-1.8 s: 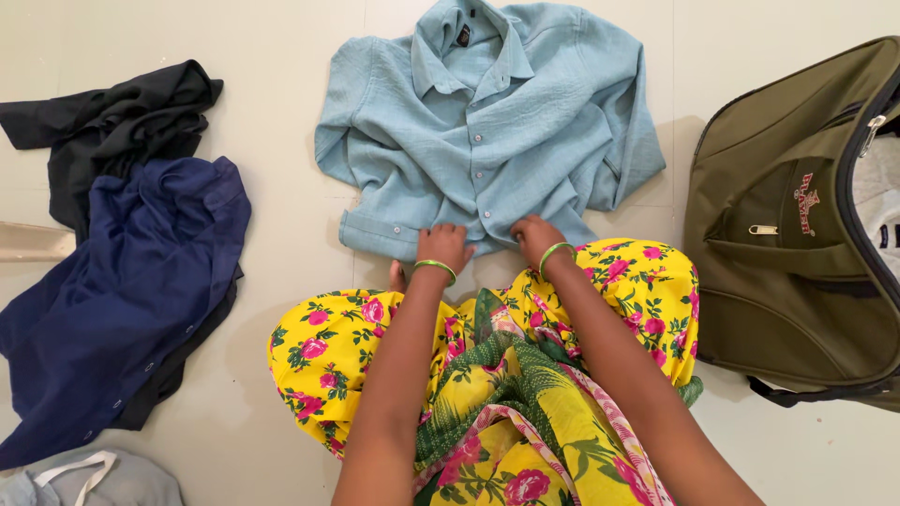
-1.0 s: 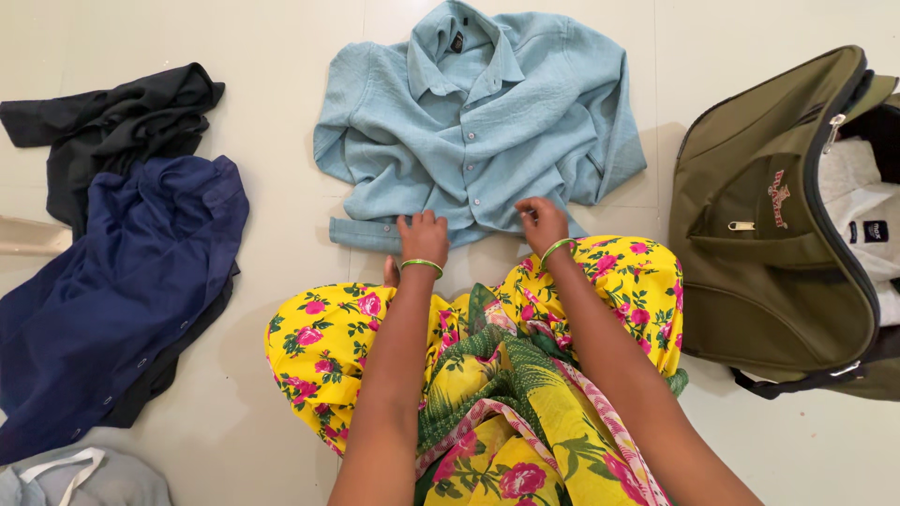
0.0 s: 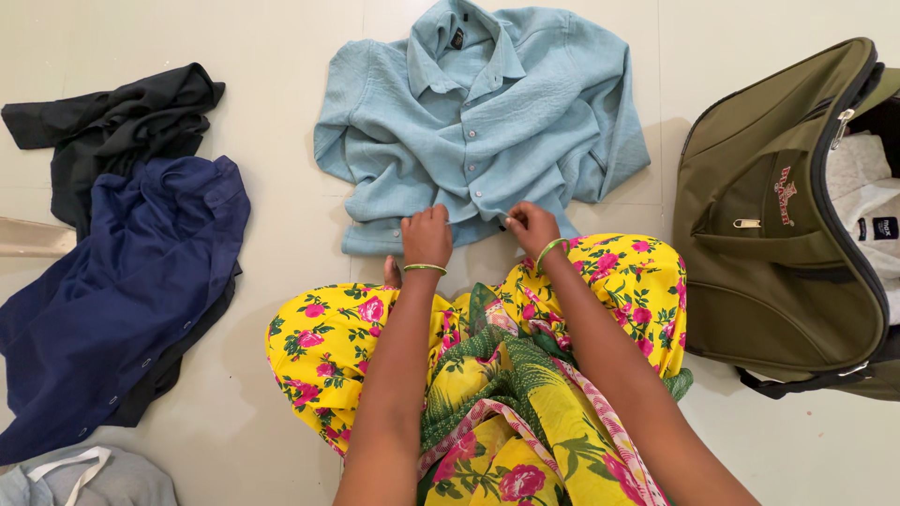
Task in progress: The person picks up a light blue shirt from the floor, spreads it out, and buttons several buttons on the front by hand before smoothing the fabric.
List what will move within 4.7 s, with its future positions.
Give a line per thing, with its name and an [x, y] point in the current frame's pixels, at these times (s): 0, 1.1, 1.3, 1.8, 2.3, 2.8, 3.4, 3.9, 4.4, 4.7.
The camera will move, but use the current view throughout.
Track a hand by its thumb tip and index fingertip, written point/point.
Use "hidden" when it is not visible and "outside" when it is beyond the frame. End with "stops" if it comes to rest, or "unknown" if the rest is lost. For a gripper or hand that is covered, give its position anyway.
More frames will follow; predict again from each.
left hand: [445, 225]/[442, 219] [473, 226]/[469, 226] [472, 228]/[468, 223] [481, 236]/[478, 223] [485, 236]/[479, 229] [486, 237]/[480, 231] [491, 234]/[485, 232] [488, 237]/[478, 227] stops
right hand: [507, 222]/[511, 219] [501, 230]/[497, 224] [501, 229]/[499, 223] [494, 234]/[492, 226] [496, 236]/[492, 229] [498, 238]/[494, 231] [495, 240]/[496, 236] [491, 248]/[496, 239] [494, 240]/[496, 235] [495, 238]/[497, 234]

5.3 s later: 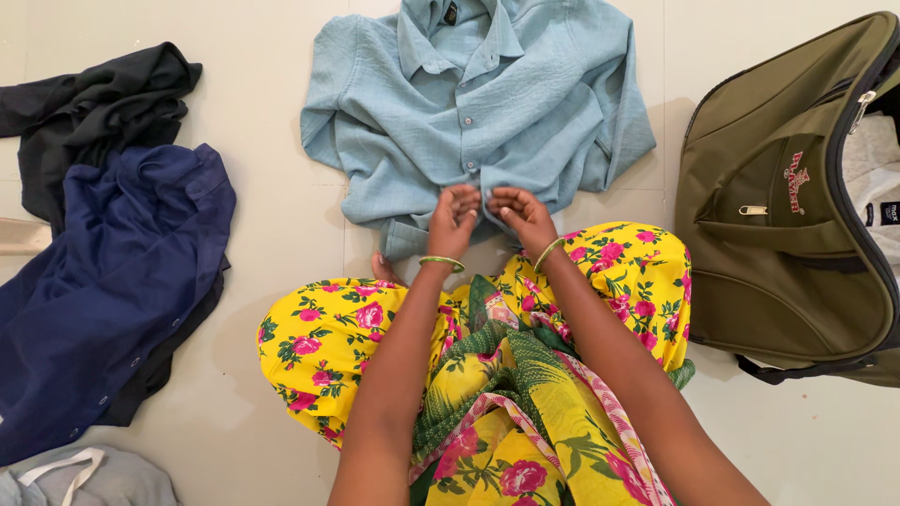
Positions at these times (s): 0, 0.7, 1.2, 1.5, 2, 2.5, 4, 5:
left hand: [474, 211]/[471, 194] [453, 228]/[461, 219] [444, 223]/[456, 204] [445, 222]/[449, 212] [449, 236]/[449, 232] [454, 250]/[449, 235] [480, 231]/[477, 222] [484, 228]/[481, 223]
right hand: [502, 208]/[496, 197] [509, 219]/[492, 203] [512, 220]/[500, 188] [505, 219]/[501, 205] [482, 266]/[480, 237] [485, 246]/[483, 238] [494, 222]/[502, 216] [494, 225]/[502, 220]

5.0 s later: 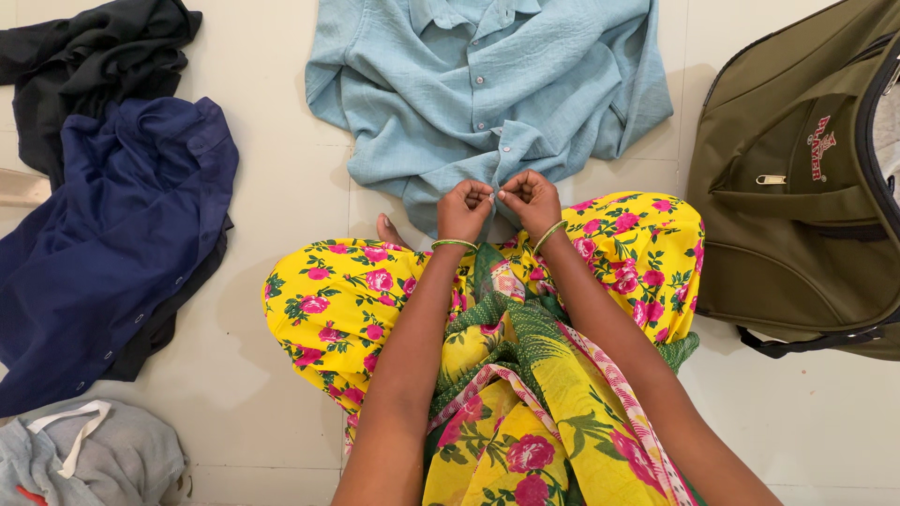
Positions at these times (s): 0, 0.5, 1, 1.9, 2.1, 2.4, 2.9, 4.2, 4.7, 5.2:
light blue button-up shirt: [482, 91] [483, 93] [485, 93] [484, 94] [482, 94] [481, 95] [483, 93] [499, 112] [444, 109] [406, 124]
left hand: [491, 198]/[488, 192] [490, 199]/[487, 194] [491, 198]/[483, 195] [490, 196]/[472, 188] [488, 195]/[472, 188] [487, 199]/[476, 189] [472, 179]/[464, 154] [505, 249]/[501, 211] [431, 118]/[413, 102] [352, 99]/[319, 74]
right hand: [501, 195]/[510, 189] [501, 198]/[510, 188] [494, 206]/[505, 197] [494, 202]/[503, 193] [495, 199]/[505, 191] [497, 200]/[505, 194] [520, 171]/[545, 138] [605, 125]/[636, 120] [477, 95]/[499, 43] [467, 175]/[449, 155]

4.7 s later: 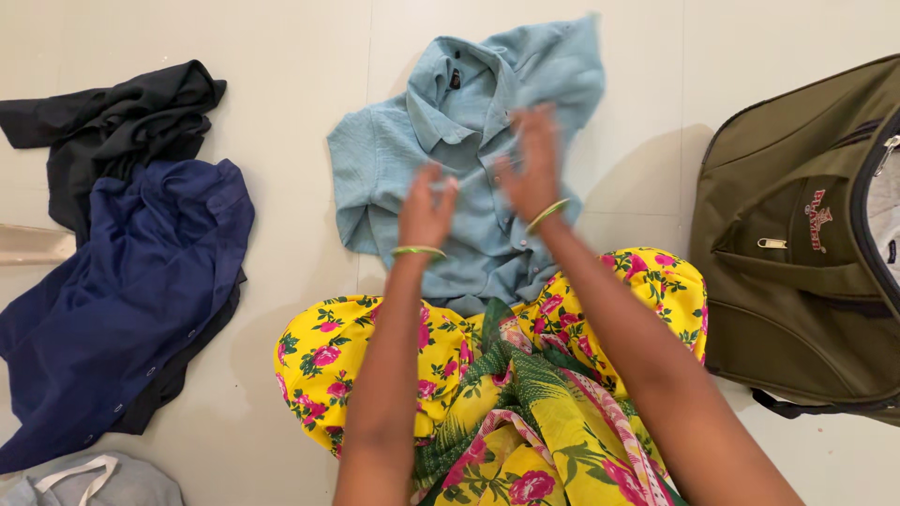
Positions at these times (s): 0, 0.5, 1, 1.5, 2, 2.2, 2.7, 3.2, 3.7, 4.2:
light blue button-up shirt: [467, 171] [432, 185] [434, 189] [427, 139] [386, 114] [386, 165] [414, 229] [415, 229] [400, 219] [377, 216]
left hand: [455, 181]/[438, 165] [383, 163]/[355, 140] [413, 193]/[399, 177] outside [63, 23]/[50, 8] [56, 51]/[47, 28] [267, 216]/[282, 194] [287, 217]/[307, 188] [266, 208]/[254, 197] [132, 253]/[112, 233]
right hand: [499, 160]/[521, 116] [487, 232]/[471, 214] [516, 245]/[527, 220] [666, 104]/[661, 92] [792, 48]/[794, 47] [789, 100]/[778, 102] [601, 219]/[598, 220] [525, 279]/[537, 260] [565, 238]/[563, 213] [773, 200]/[788, 194]

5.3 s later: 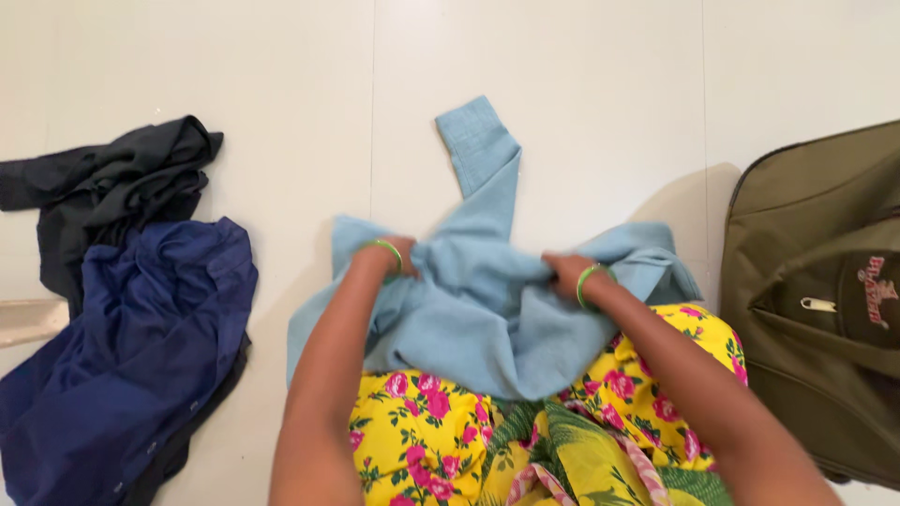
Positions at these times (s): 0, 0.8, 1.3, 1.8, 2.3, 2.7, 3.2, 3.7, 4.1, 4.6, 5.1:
light blue button-up shirt: [478, 306] [479, 30] [495, 141] [511, 175] [506, 178] [509, 182] [519, 184] [515, 181] [502, 176] [512, 165] [508, 159]
left hand: [417, 280]/[410, 246] [230, 41]/[233, 17] [222, 258]/[225, 254] [181, 392]/[184, 375] [294, 315]/[289, 299] [377, 313]/[399, 274] [356, 358]/[346, 338] [349, 298]/[339, 293] [320, 308]/[304, 309] [478, 214]/[466, 175] [388, 204]/[365, 175]
right hand: [551, 284]/[545, 263] [722, 74]/[722, 65] [691, 238]/[690, 235] [694, 293]/[691, 285] [622, 260]/[626, 243] [541, 297]/[528, 252] [664, 273]/[679, 251] [531, 277]/[524, 240] [662, 232]/[681, 210] [477, 239]/[480, 200] [654, 197]/[687, 182]

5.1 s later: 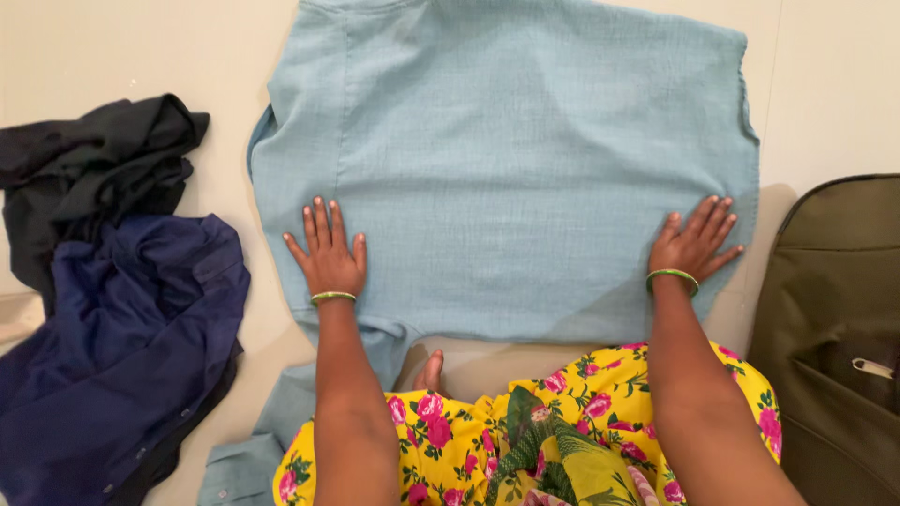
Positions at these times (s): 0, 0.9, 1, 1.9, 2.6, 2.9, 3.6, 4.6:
light blue button-up shirt: [499, 176] [495, 174] [492, 173] [517, 168] [509, 171] stops
left hand: [360, 235]/[330, 202] [357, 245]/[328, 213] [357, 245]/[326, 213] [431, 245]/[403, 214] stops
right hand: [673, 215]/[714, 198] [669, 204]/[709, 181] [667, 202]/[706, 179] [650, 216]/[678, 176] [727, 196]/[738, 196] [721, 168]/[729, 171] [641, 186]/[664, 153] [566, 216]/[565, 179]

